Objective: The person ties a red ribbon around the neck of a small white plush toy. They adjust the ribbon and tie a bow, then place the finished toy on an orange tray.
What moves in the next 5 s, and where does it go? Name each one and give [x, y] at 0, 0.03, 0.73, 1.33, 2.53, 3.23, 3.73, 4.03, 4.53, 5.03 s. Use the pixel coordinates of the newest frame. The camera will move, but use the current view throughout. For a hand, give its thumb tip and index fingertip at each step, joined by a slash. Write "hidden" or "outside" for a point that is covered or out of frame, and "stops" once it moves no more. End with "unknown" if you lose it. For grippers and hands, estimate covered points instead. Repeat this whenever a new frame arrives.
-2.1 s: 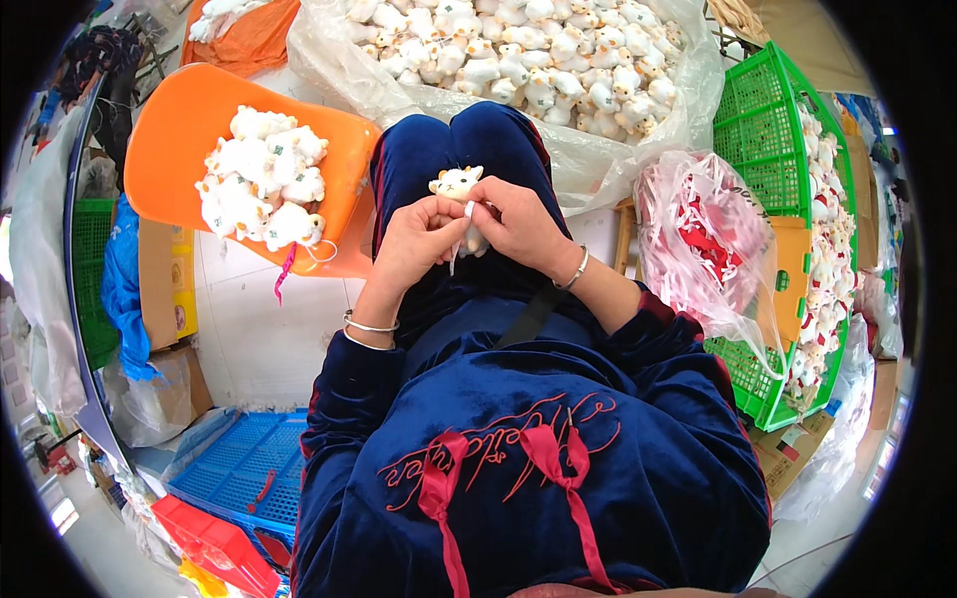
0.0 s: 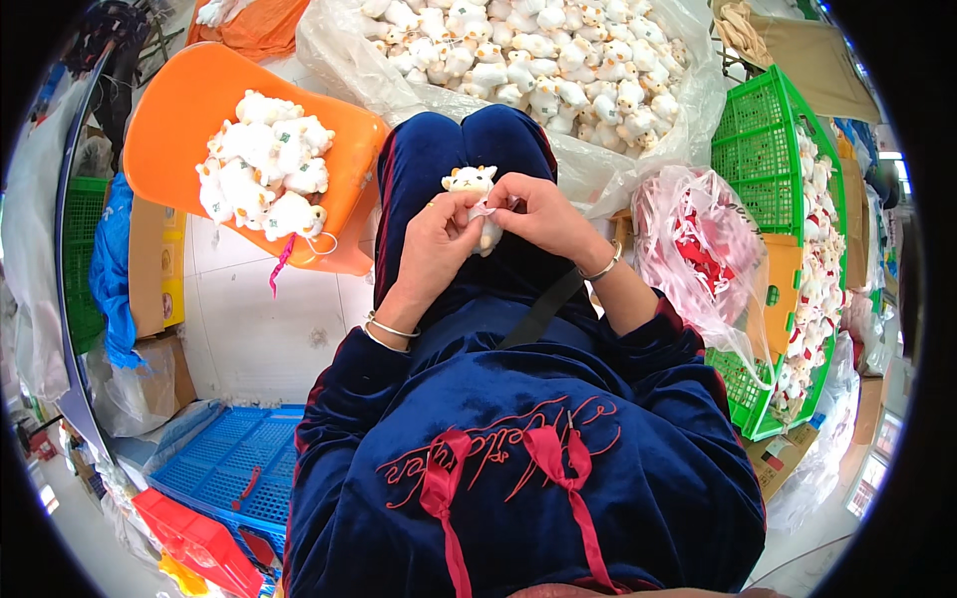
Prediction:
right hand: [492, 214]/[490, 211] [491, 213]/[490, 212] [488, 201]/[487, 191] [490, 204]/[493, 198] [493, 197]/[494, 201] [511, 195]/[514, 199] [506, 176]/[515, 179] [468, 236]/[479, 233] [515, 298]/[531, 290] [503, 209]/[503, 203]

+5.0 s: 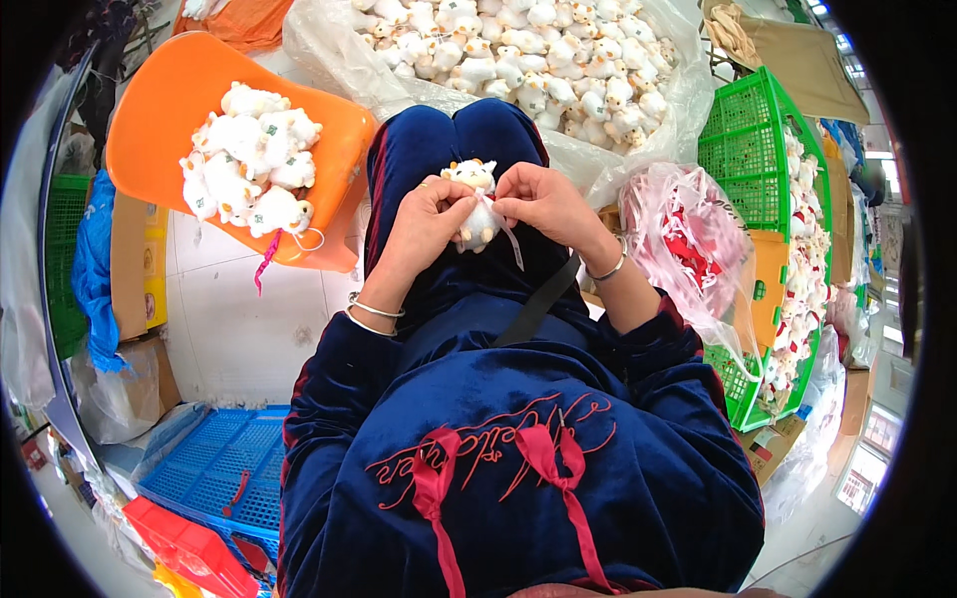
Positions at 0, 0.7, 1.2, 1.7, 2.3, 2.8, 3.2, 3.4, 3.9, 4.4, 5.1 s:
red and pale pink ribbon: [490, 205] [489, 201] [492, 205] [511, 218] [492, 197] [492, 200] [490, 199] [489, 199] [487, 199] stops
right hand: [496, 203]/[496, 198] [493, 205]/[490, 204] [485, 184]/[490, 184] [487, 195]/[486, 192] [499, 184]/[499, 180] [490, 185]/[497, 184] [487, 189]/[488, 189] [490, 200]/[488, 200] stops

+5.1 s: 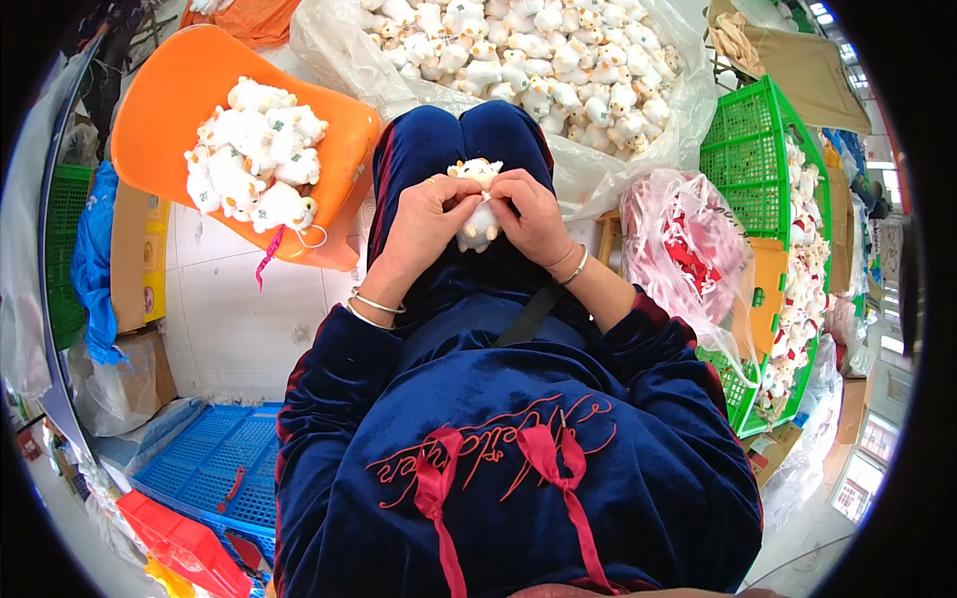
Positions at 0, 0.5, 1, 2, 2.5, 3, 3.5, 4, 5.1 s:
red and pale pink ribbon: [486, 196] [485, 195] [491, 196] [470, 204] [472, 204] [474, 205] [471, 209] [478, 211] [469, 211]
left hand: [476, 200]/[477, 189] [466, 203]/[464, 197] [462, 176]/[459, 195] [463, 212]/[447, 207] [453, 193]/[452, 188] [462, 201]/[457, 213] [452, 203]/[455, 214] [461, 197]/[461, 212] [453, 201]/[456, 224]
right hand: [491, 201]/[495, 195] [496, 202]/[498, 193] [520, 204]/[521, 197] [496, 208]/[497, 203] [483, 212]/[491, 208] [484, 208]/[489, 210] [491, 195]/[491, 211] [530, 192]/[530, 207] [492, 213]/[488, 212]

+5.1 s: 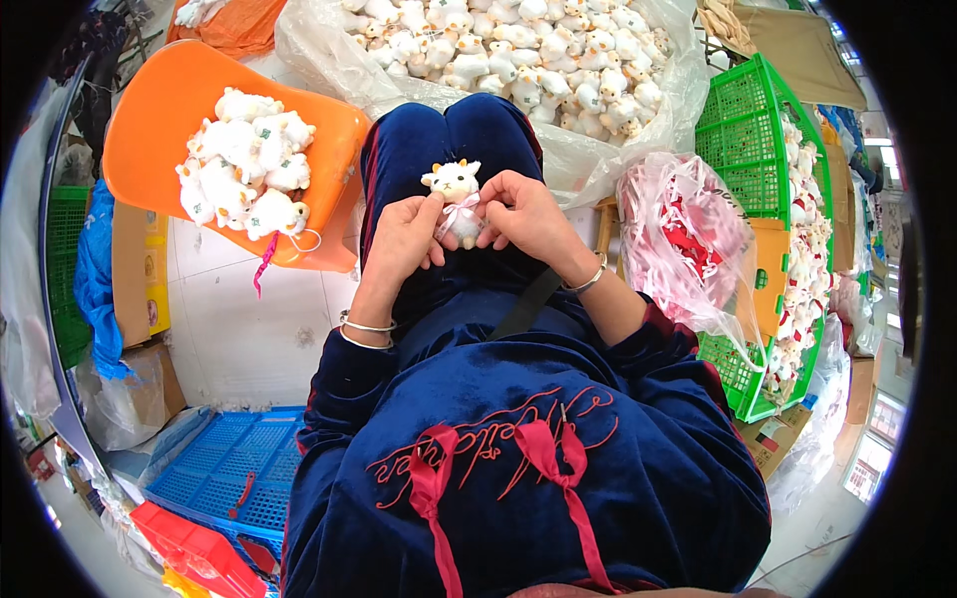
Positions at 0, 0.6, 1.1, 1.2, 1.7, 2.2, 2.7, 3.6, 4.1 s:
left hand: [442, 197]/[448, 220] [448, 198]/[448, 202] [452, 199]/[451, 204] [451, 201]/[449, 208] [438, 217]/[438, 214] [441, 211]/[440, 206] [442, 193]/[443, 208] [428, 189]/[436, 215] [443, 196]/[435, 220]
right hand: [482, 207]/[478, 206] [473, 198]/[472, 206] [468, 191]/[471, 203] [469, 194]/[476, 203] [474, 195]/[474, 207] [459, 197]/[472, 203] [461, 205]/[468, 203] [486, 177]/[491, 205] [470, 187]/[476, 204]

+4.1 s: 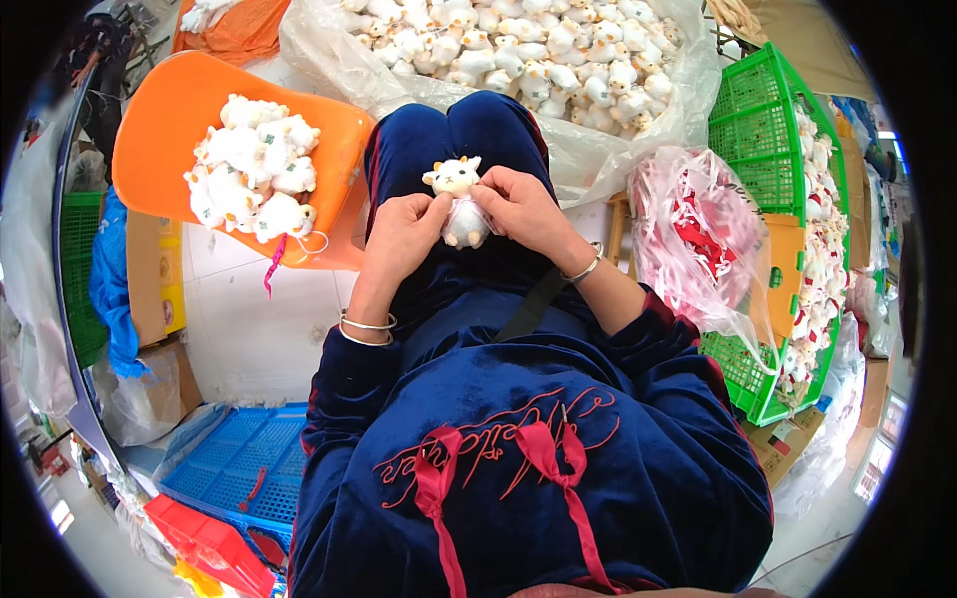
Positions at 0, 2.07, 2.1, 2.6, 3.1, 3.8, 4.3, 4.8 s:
red and pale pink ribbon: [462, 196] [457, 202] [457, 202] [457, 205] [464, 207] [467, 208] [474, 206] [459, 219]
left hand: [446, 197]/[439, 221] [437, 206]/[434, 197] [437, 206]/[432, 197] [442, 207]/[434, 206] [459, 202]/[438, 202] [450, 235]/[438, 239] [457, 191]/[441, 206] [440, 216]/[428, 224]
right hand: [472, 188]/[479, 204] [457, 198]/[472, 208] [457, 197]/[472, 208] [463, 202]/[475, 214] [469, 197]/[469, 211] [490, 189]/[497, 217] [476, 167]/[467, 164] [448, 200]/[456, 165]

